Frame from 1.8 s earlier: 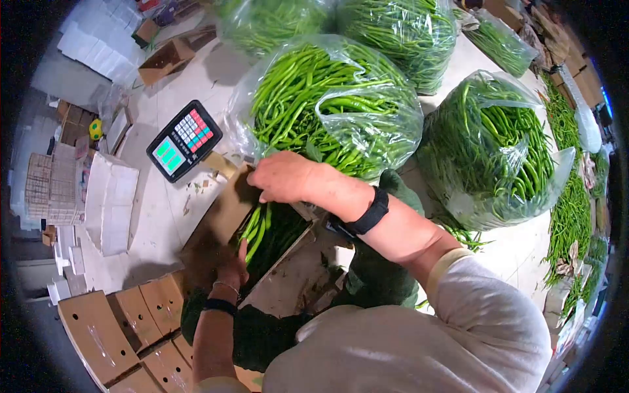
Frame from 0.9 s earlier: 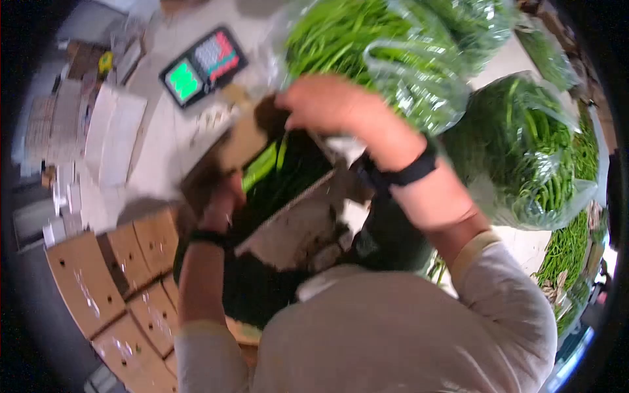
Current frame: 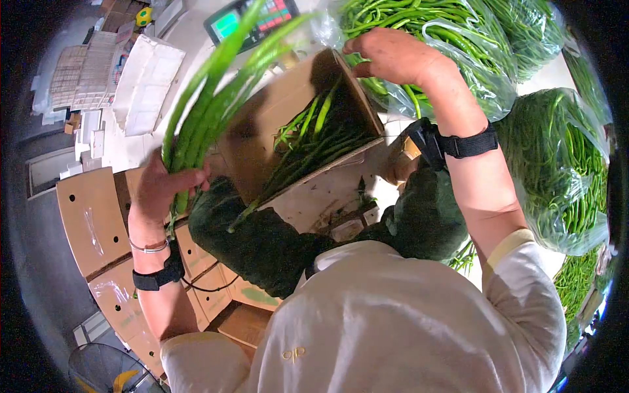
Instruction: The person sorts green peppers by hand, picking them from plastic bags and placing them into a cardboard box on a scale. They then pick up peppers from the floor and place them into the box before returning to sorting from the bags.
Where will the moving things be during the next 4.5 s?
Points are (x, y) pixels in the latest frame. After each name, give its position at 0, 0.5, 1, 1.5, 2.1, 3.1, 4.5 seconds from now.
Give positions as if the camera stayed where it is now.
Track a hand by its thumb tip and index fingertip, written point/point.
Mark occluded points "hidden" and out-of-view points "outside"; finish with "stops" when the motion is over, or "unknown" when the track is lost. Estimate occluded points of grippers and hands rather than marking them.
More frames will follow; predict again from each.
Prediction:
bunch of long green peppers: (208, 103) (228, 95) (346, 80) (375, 44) (398, 39) (364, 53) hidden
small handful of green peppers: hidden hidden hidden hidden (285, 82) (199, 90) hidden
left hand: (204, 174)/(204, 156) (250, 174)/(256, 147) (255, 135)/(263, 129) (285, 176)/(283, 176) (265, 134)/(268, 119) (211, 71)/(216, 67) (300, 169)/(299, 167)
right hand: (357, 74)/(350, 53) (305, 117)/(286, 63) (341, 4)/(327, 8) outside outside outside unknown

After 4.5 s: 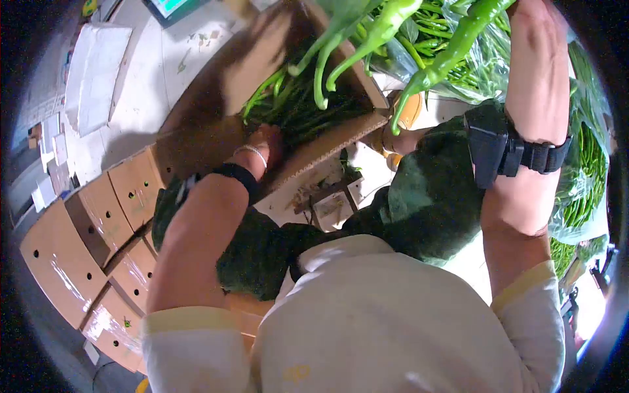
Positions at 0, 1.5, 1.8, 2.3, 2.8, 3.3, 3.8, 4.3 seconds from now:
bunch of long green peppers: hidden outside hidden outside outside (523, 3) stops

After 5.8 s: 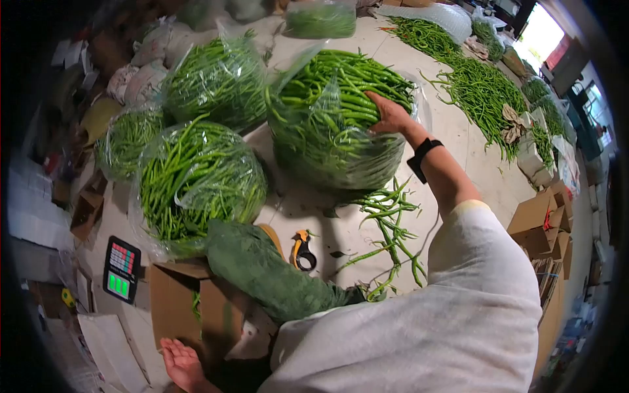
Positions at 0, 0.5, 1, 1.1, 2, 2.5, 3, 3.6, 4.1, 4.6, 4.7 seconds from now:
bunch of glossy green peppers: (364, 103) (359, 110) (365, 106) (362, 106) (373, 93) (394, 84) (392, 16) outside (93, 297) (148, 359) (150, 355)
left hand: (161, 351)/(162, 338) (166, 357)/(165, 346) (167, 356)/(168, 346) (169, 355)/(170, 345) (170, 365)/(167, 354) (165, 359)/(161, 347) (164, 361)/(159, 347) (166, 344)/(163, 330) (164, 352)/(142, 316) (166, 365)/(151, 349) (175, 368)/(156, 350)
right hand: (373, 129)/(368, 92) (371, 131)/(368, 97) (374, 124)/(363, 92) (377, 120)/(366, 89) (397, 109)/(380, 82) (414, 113)/(406, 79) (406, 54)/(401, 22) outside (138, 324)/(102, 283) (166, 360)/(132, 350) (173, 359)/(143, 346)

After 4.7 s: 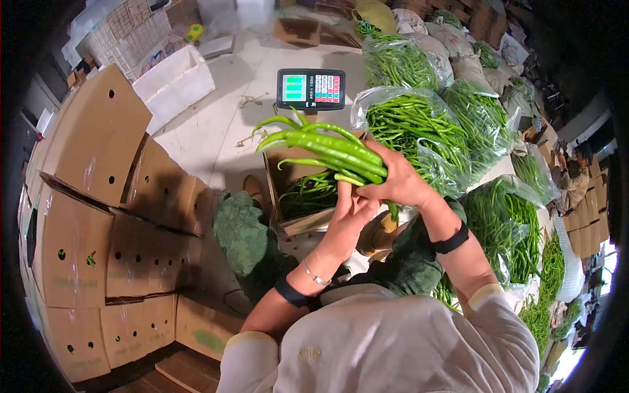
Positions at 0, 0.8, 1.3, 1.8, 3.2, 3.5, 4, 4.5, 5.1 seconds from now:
bunch of glossy green peppers: (332, 155) (336, 152) (303, 190) (317, 185) stops
single green pepper: hidden hidden hidden hidden (547, 265) (539, 262) (550, 262) (542, 205) hidden
left hand: (369, 200)/(357, 167) (216, 212)/(215, 202) (225, 213)/(224, 206) (231, 204)/(229, 197) (474, 247)/(477, 241) (474, 249)/(477, 247) (473, 252)/(476, 252) (468, 247)/(473, 248) (464, 243)/(469, 244)
right hand: (366, 193)/(359, 150) (375, 162)/(354, 137) (324, 192)/(309, 171) (346, 181)/(337, 171) (522, 259)/(525, 255) (532, 262)/(532, 258) (549, 275)/(552, 274) (541, 230)/(545, 222) (514, 161)/(522, 152)

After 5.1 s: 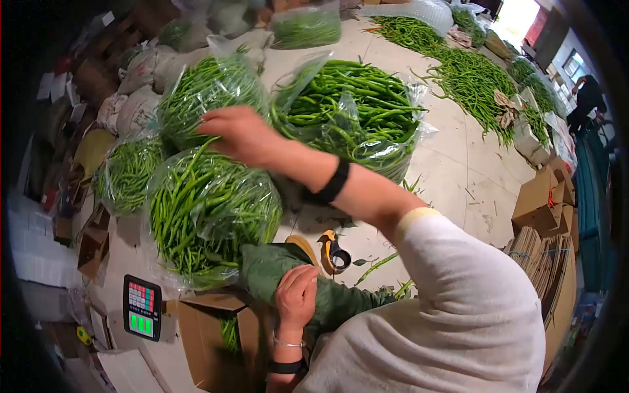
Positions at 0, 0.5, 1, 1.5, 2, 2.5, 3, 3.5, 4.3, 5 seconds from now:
clear plastic bag of green peppers: (349, 118) (349, 118) (349, 118) (340, 126) (349, 113) (342, 130) stops
left hand: (313, 277)/(316, 269) (321, 269)/(327, 261) unknown
right hand: (219, 145)/(207, 127) (386, 103)/(389, 73) (379, 108)/(383, 85) (346, 61)/(346, 58) (225, 88)/(230, 84) (278, 80)/(281, 62) (316, 114)/(291, 81) (318, 121)/(291, 86) (316, 108)/(294, 75) (319, 107)/(295, 81)

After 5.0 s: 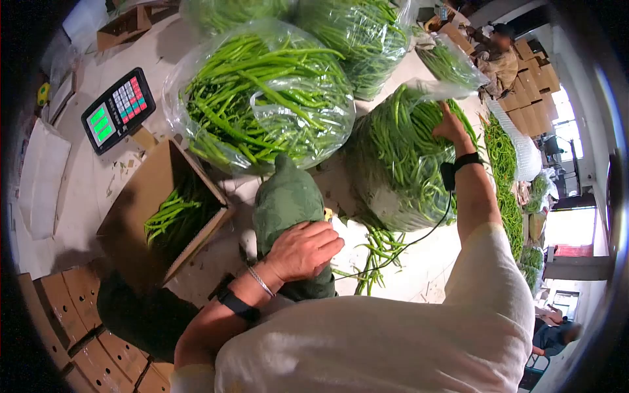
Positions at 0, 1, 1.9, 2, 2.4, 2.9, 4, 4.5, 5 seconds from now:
large bunch of green peppers: (432, 118) (456, 116) (494, 141) (498, 144) (550, 149) (525, 23) (76, 197) (71, 209) (150, 234)
left hand: (329, 252)/(337, 246) (328, 251)/(335, 245) (278, 273)/(288, 264) (257, 276)/(263, 267) (161, 281)/(160, 262) (81, 296)/(75, 271) (87, 271)/(87, 258) (89, 280)/(88, 268) unknown
right hand: (433, 133)/(439, 99) (461, 133)/(469, 100) (493, 163)/(514, 147) (496, 168)/(517, 153) (544, 182)/(562, 163) unknown

